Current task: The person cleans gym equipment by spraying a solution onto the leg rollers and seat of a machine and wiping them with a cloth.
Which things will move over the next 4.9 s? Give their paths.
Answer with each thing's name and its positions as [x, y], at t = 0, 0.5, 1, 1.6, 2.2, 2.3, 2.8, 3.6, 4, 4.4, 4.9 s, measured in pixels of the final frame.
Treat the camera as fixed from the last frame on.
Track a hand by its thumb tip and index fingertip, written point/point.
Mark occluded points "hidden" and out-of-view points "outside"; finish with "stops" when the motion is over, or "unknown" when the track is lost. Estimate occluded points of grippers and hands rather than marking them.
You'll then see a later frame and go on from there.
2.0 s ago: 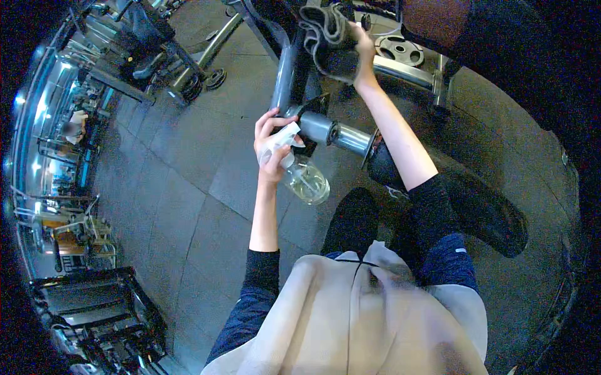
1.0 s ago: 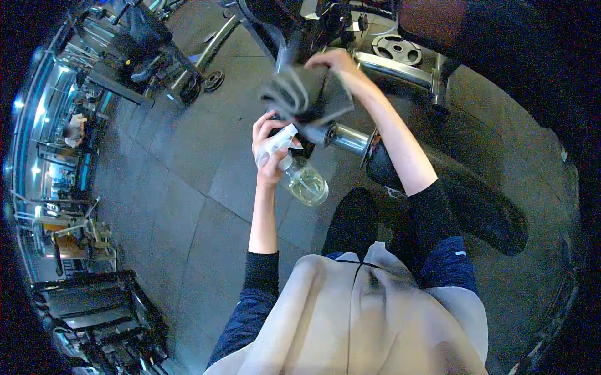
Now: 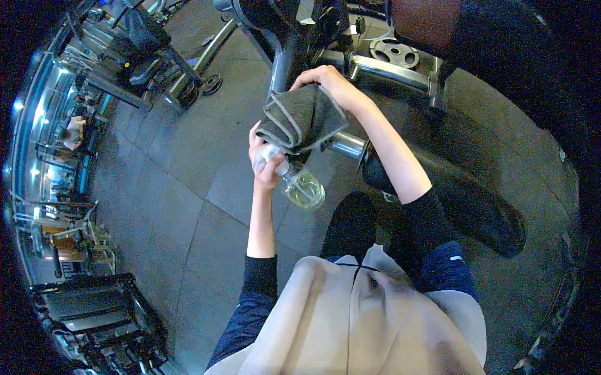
folded gray cloth: [300, 118] [303, 65] [303, 111] [305, 85] [310, 61] [306, 62] [302, 105] [308, 109] [314, 59] [320, 70] [381, 111]
right hand: [303, 92]/[293, 92] [320, 48]/[311, 36] [301, 85]/[291, 83] [315, 64]/[304, 61] [326, 45]/[318, 34] [325, 47]/[317, 37] [305, 73]/[294, 77] [303, 80]/[294, 81] [325, 44]/[311, 41] [318, 82]/[312, 71] [400, 108]/[392, 84]

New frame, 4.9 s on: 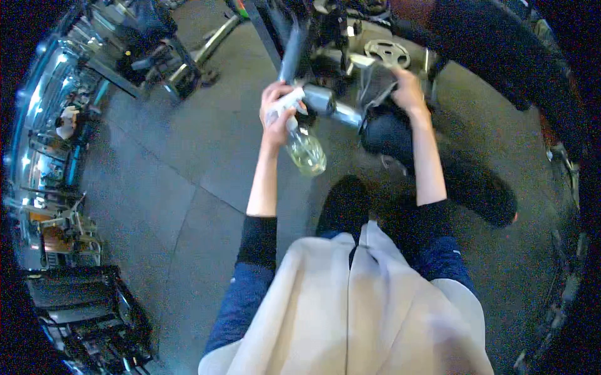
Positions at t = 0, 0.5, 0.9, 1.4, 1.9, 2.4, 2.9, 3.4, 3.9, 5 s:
clear spray bottle with white nozzle: [300, 141] [304, 143] [310, 141] [322, 138] [243, 344] outside [537, 275] [531, 242] [568, 170] [514, 13]
folded gray cloth: [377, 86] [485, 173] [470, 172] [470, 180] [481, 338] [539, 286] [567, 245] [569, 159] [554, 98] [504, 13]
left hand: [294, 110]/[294, 92] [300, 106]/[299, 88] [302, 112]/[300, 91] [314, 105]/[316, 103] [242, 337]/[250, 333] [463, 345]/[451, 348] [551, 239]/[538, 240] [537, 215]/[520, 213] [560, 147]/[557, 152] [513, 9]/[513, 14]
right hand: [394, 84]/[388, 64] [507, 164]/[505, 150] [490, 164]/[488, 152] [490, 174]/[485, 161] [488, 349]/[491, 340] [522, 348]/[521, 346] [569, 249]/[568, 245] [578, 218]/[575, 216] [558, 104]/[556, 104] [508, 14]/outside

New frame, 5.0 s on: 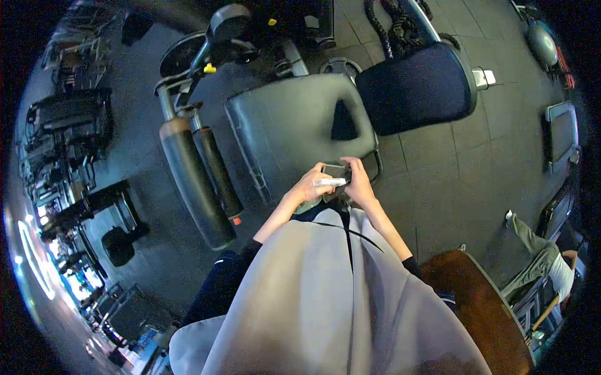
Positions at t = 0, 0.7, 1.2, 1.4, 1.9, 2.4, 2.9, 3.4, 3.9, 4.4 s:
clear spray bottle with white nozzle: [324, 190] [311, 147] [342, 173] [363, 183] [409, 185] [408, 184] [404, 173] [397, 171] [355, 146] [343, 164]
folded gray cloth: [336, 175] [310, 125] [319, 148] [321, 169] [276, 171] [277, 175] [277, 175] [277, 175] [277, 175] [288, 193]
left hand: [330, 189]/[331, 189] [322, 143]/[317, 135] [350, 181]/[330, 156] [342, 185]/[327, 176] [301, 194]/[294, 191] [330, 262]/[336, 250] [325, 238]/[314, 226] [316, 303]/[315, 302] [302, 197]/[285, 184] [300, 200]/[285, 196]
right hand: [342, 182]/[345, 157] [306, 158]/[318, 131] [336, 180]/[337, 158] [361, 182]/[360, 166] [413, 180]/[419, 161] [413, 177]/[421, 158] [408, 167]/[410, 151] [396, 163]/[390, 151] [347, 143]/[340, 138] [326, 157]/[323, 153]

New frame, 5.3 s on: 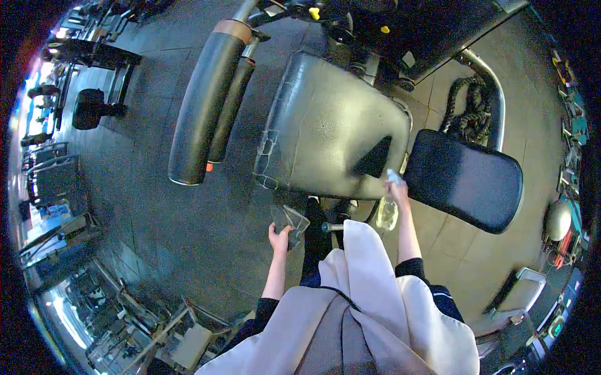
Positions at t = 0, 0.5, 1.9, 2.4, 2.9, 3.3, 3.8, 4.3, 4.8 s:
clear spray bottle with white nozzle: [389, 204] [387, 204] [337, 195] [356, 158] [348, 195] [368, 155] [344, 219] [363, 216] [364, 222]
folded gray cloth: [289, 225] [297, 227] [300, 234] [292, 238] [288, 234] [290, 232] [289, 228] [318, 233] [359, 258]
left hand: [291, 227]/[280, 220] [298, 229]/[286, 222] [301, 239]/[289, 234] [293, 242]/[280, 234] [289, 238]/[279, 232] [291, 237]/[280, 230] [290, 233]/[281, 226] [305, 249]/[320, 220] [350, 277]/[358, 243]
right hand: [390, 175]/[386, 182] [390, 185]/[389, 183] [327, 167]/[324, 167] [348, 131]/[348, 134] [331, 169]/[333, 168] [361, 128]/[360, 133] [331, 208]/[330, 200] [367, 202]/[377, 178] [348, 230]/[361, 179]

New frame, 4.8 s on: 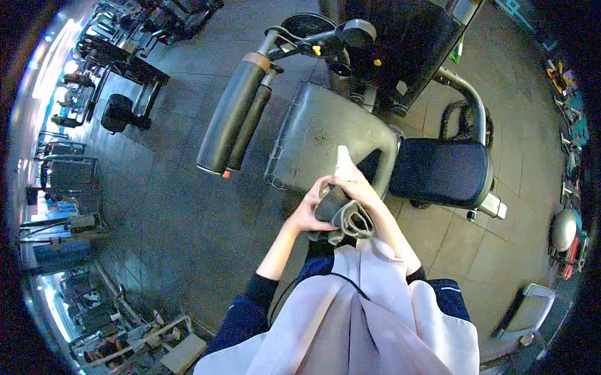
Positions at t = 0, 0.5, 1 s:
clear spray bottle with white nozzle: [342, 178] [289, 184] [307, 191]
folded gray cloth: [342, 214] [309, 208] [348, 210]
left hand: [334, 228]/[339, 198] [316, 224]/[305, 196] [320, 211]/[314, 214]
right hand: [328, 177]/[340, 151] [312, 240]/[313, 188] [353, 213]/[341, 201]

